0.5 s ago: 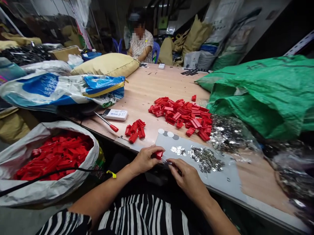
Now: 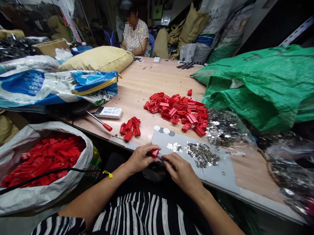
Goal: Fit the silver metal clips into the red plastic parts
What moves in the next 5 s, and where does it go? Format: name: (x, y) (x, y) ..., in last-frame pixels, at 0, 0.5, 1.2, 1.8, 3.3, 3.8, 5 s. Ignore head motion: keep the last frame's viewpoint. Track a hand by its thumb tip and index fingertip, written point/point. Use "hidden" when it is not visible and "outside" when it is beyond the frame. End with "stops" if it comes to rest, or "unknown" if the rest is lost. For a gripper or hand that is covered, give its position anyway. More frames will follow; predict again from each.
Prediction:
silver metal clip: (160, 157) (159, 158) (168, 156) hidden hidden hidden hidden
left hand: (159, 159)/(161, 150) (158, 159)/(161, 150) (160, 160)/(159, 151) (154, 149)/(155, 151) (139, 140)/(144, 139) (140, 139)/(143, 135) (164, 163)/(158, 153)
right hand: (166, 161)/(160, 158) (165, 161)/(160, 160) (170, 160)/(164, 156) (162, 159)/(156, 150) (189, 137)/(187, 130) (190, 125)/(186, 122) (191, 147)/(189, 149)

